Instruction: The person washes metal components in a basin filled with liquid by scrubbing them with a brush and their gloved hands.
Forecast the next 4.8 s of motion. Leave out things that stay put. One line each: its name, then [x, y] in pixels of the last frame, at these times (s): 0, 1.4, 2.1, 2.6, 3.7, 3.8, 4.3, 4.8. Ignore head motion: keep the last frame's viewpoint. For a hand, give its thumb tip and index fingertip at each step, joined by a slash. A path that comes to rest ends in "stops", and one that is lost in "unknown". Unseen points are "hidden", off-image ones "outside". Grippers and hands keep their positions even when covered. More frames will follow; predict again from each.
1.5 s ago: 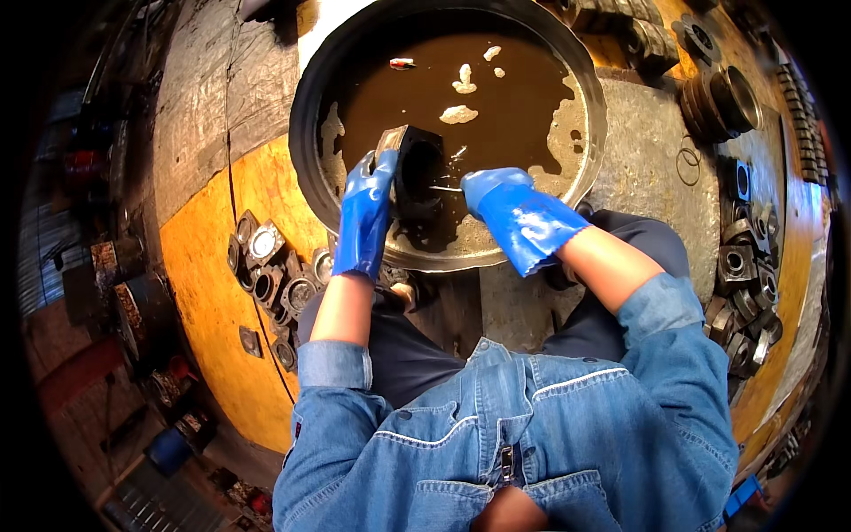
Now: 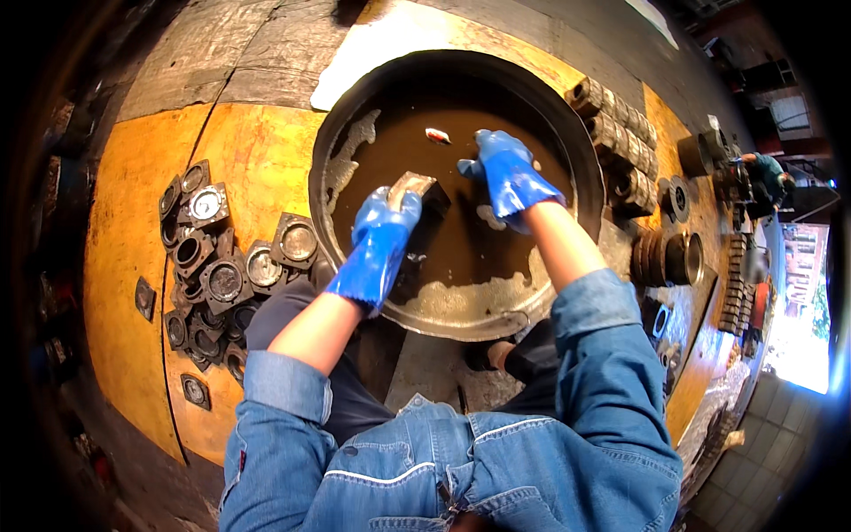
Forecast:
square metal bearing housing: [418, 210] [384, 223] [380, 213] [383, 215] [392, 219] stops
brush with red-tipped handle: [437, 136] [424, 207] [430, 212] [422, 206] [472, 213] [457, 204] [407, 254] [456, 232]
left hand: [413, 193]/[402, 194] [351, 212]/[363, 192] [345, 211]/[352, 180] [348, 210]/[357, 181] [358, 198]/[359, 186] stops
right hand: [472, 162]/[482, 145] [420, 219]/[414, 206] [427, 223]/[413, 211] [417, 224]/[409, 208] [481, 205]/[466, 213] [478, 192]/[461, 190] [412, 261]/[404, 250] [454, 226]/[450, 243]

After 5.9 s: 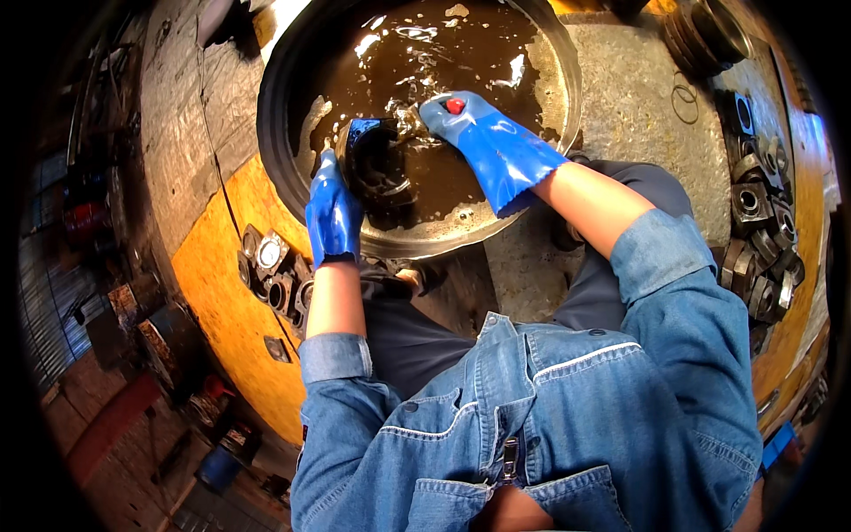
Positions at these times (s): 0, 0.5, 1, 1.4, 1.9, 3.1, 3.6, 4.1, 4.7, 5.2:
square metal bearing housing: [375, 162] [368, 161] [362, 169] [356, 173] [355, 164] [353, 173] [361, 161] stops
brush with red-tipped handle: [436, 114] [418, 133] [378, 141] [368, 184] hidden [360, 146] [370, 163] [361, 173] [389, 155] [358, 174]
left hand: [340, 176]/[330, 150] [335, 164]/[330, 154] [339, 157]/[339, 149] [341, 155]/[343, 149] [327, 151]/[346, 150] [324, 153]/[340, 153] [338, 151]/[348, 150] [332, 147]/[353, 153] [336, 153]/[347, 151] [331, 146]/[353, 148]
right hand: [424, 112]/[431, 127] [434, 115]/[414, 118] [380, 142]/[369, 138] [379, 185]/[391, 177] [378, 180]/[381, 171] [365, 169]/[371, 165] [404, 190]/[397, 178] [386, 185]/[383, 179] [377, 161]/[380, 141] [424, 194]/[414, 188]

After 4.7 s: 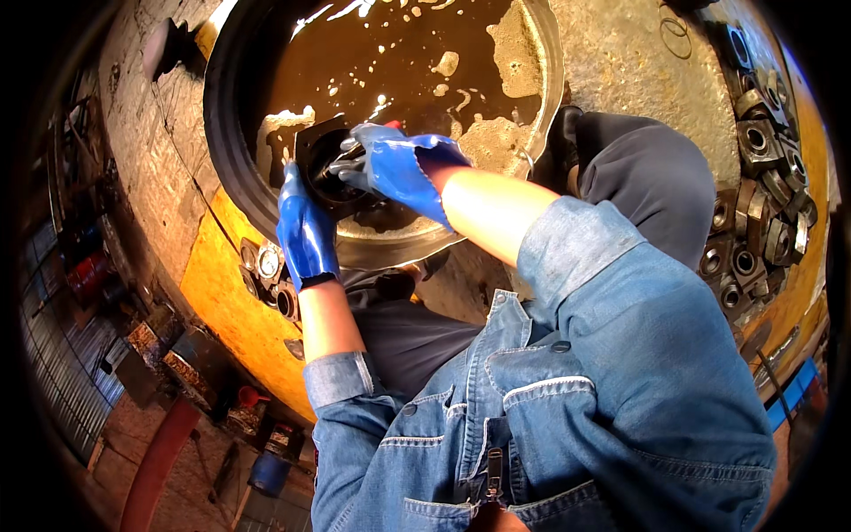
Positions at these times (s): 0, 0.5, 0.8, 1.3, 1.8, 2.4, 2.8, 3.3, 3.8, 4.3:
brush with red-tipped handle: [359, 149] [325, 185] [337, 165] [343, 180] [367, 135] [316, 168] [342, 166] [336, 173] [367, 135] [363, 188]
right hand: [346, 159]/[346, 135] [401, 189]/[390, 184] [363, 193]/[364, 179] [364, 182]/[363, 179] [350, 152]/[351, 132] [353, 186]/[359, 172] [356, 191]/[362, 179] [363, 179]/[357, 175] [343, 143]/[342, 136] [356, 173]/[362, 167]

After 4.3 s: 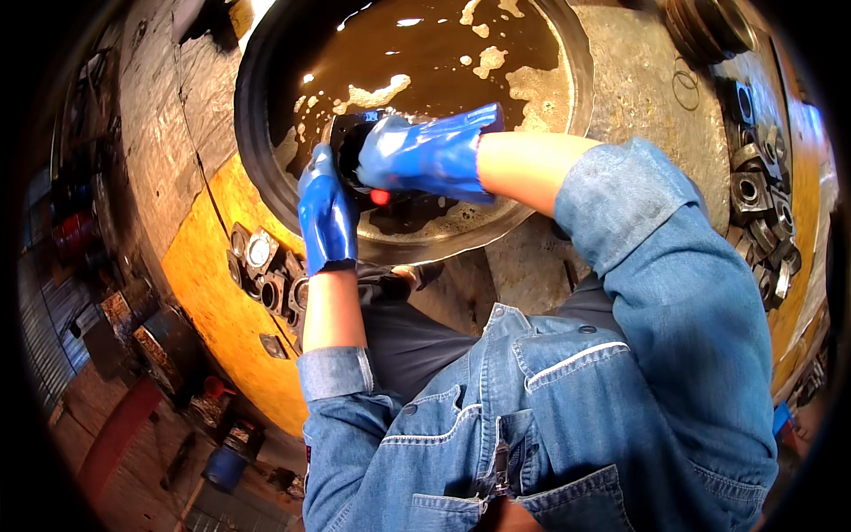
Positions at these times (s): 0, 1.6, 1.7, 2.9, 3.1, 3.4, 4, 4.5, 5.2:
square metal bearing housing: [356, 152] [377, 129] [374, 130] [379, 125] [389, 117] [382, 115] [386, 117] [382, 119] [380, 121]
brush with red-tipped handle: [376, 189] [426, 126] [418, 127] [417, 114] [422, 98] [448, 90] [423, 101] [418, 119] [428, 108]
left hand: [325, 146]/[345, 141] [360, 119]/[359, 135] [356, 121]/[356, 136] [376, 113]/[371, 104] [384, 101]/[378, 100] [391, 103]/[375, 117] [385, 110]/[376, 120] stops
right hand: [373, 172]/[378, 168] [410, 132]/[411, 132] [404, 130]/[403, 133] [406, 139]/[414, 135] [412, 131]/[425, 128] [443, 108]/[444, 95] [420, 133]/[425, 123] [423, 144]/[428, 124] [425, 136]/[433, 126]

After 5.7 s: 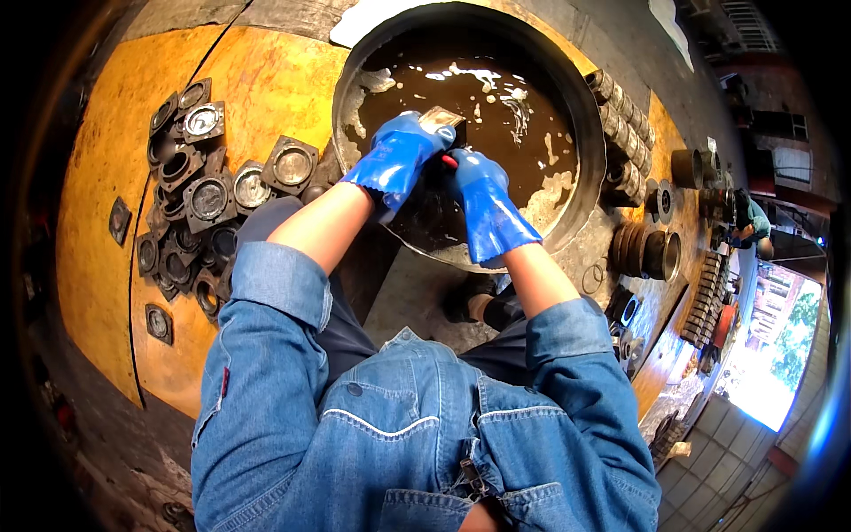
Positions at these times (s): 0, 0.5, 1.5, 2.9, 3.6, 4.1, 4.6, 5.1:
square metal bearing housing: [439, 136] [439, 140] [442, 143] [442, 164] [447, 168] [447, 161] [439, 175] [420, 172]
brush with red-tipped handle: [448, 161] [469, 168] [490, 200] [516, 175] [512, 137] [501, 130] [515, 127] [485, 154]
left hand: [448, 131]/[422, 128] [453, 131]/[430, 128] [442, 158]/[421, 127] [430, 95]/[446, 108] [433, 79]/[439, 90] [444, 86]/[460, 104] [454, 183]/[458, 206] [414, 191]/[427, 162]
right hand: [447, 170]/[450, 161] [452, 173]/[455, 173] [492, 190]/[479, 188] [509, 175]/[502, 164] [518, 137]/[506, 135] [513, 128]/[501, 124] [513, 124]/[494, 122] [461, 152]/[462, 155]

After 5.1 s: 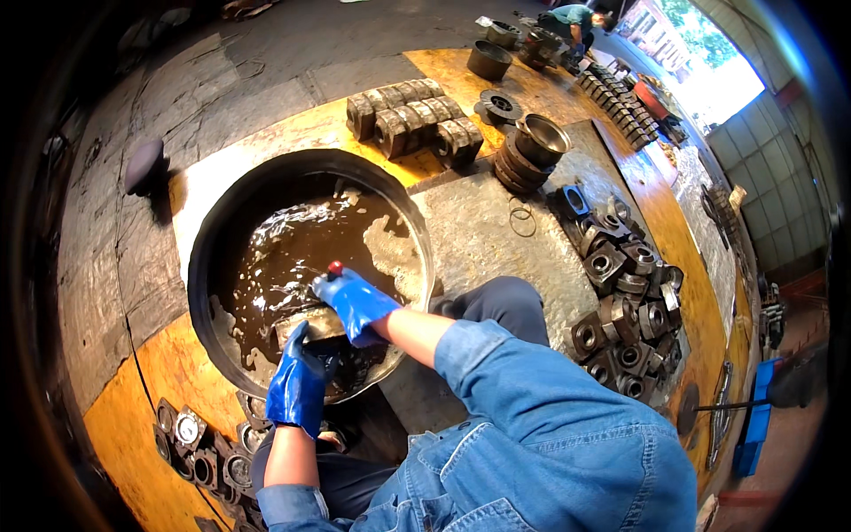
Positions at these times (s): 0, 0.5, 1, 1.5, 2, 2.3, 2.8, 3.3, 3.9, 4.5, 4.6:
square metal bearing housing: [312, 335] [306, 336] [330, 323] [338, 323] [338, 320] [333, 322] [338, 318] [302, 328] [301, 331] [297, 326] [290, 324]
brush with red-tipped handle: [330, 277] [347, 274] [346, 264] [351, 275] [357, 258] [345, 263] [351, 274] [324, 268] [326, 273] [307, 309] [316, 348]
left hand: [323, 351]/[310, 324] [305, 322]/[303, 309] [343, 324]/[337, 332] [349, 327]/[327, 327] [349, 328]/[323, 325] [347, 327]/[332, 328] [348, 327]/[344, 328] [283, 324]/[287, 310] [261, 319]/[280, 326] [256, 318]/[277, 315] [255, 320]/[273, 314]
right hand: [315, 297]/[321, 294] [326, 281]/[325, 290] [342, 258]/[334, 269] [342, 288]/[352, 284] [346, 251]/[343, 259] [348, 252]/[337, 261] [343, 283]/[353, 286] [321, 272]/[318, 267] [315, 270]/[320, 282] [284, 315]/[285, 319] [299, 350]/[300, 350]

